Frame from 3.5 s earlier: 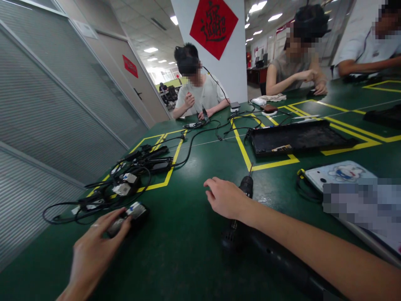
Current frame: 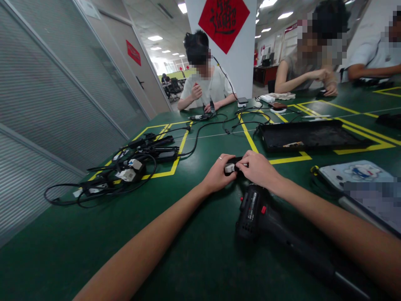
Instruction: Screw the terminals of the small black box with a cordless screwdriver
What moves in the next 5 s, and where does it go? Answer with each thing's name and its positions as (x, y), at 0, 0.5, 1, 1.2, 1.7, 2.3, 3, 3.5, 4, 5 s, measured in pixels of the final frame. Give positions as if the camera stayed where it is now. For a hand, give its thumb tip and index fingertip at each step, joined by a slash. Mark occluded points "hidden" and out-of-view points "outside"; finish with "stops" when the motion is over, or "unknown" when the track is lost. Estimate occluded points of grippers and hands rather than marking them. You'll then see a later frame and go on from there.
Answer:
black cordless screwdriver: (257, 213) (257, 213) (257, 213) (257, 213) (257, 213) (257, 213) (257, 213) (257, 213) (257, 213) (313, 184)
left hand: (236, 173)/(239, 158) (236, 174)/(238, 157) (238, 175)/(240, 160) (237, 174)/(241, 163) (236, 172)/(240, 164) (236, 173)/(239, 160) (237, 173)/(238, 167) (236, 172)/(238, 166) stops
right hand: (238, 164)/(241, 167) (247, 164)/(245, 164) (263, 190)/(257, 182) (264, 192)/(258, 183) (264, 193)/(258, 183) (264, 193)/(258, 183) (264, 193)/(258, 183) (263, 207)/(259, 187) (274, 235)/(261, 193) (291, 197)/(280, 181)

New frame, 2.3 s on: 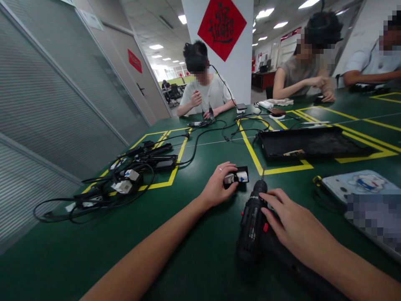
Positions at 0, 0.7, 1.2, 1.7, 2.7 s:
black cordless screwdriver: (258, 230) (258, 230) (258, 230) (258, 230) (319, 204)
right hand: (266, 208)/(259, 196) (266, 209)/(259, 197) (266, 224)/(260, 200) (278, 255)/(263, 210) (296, 217)/(283, 198)

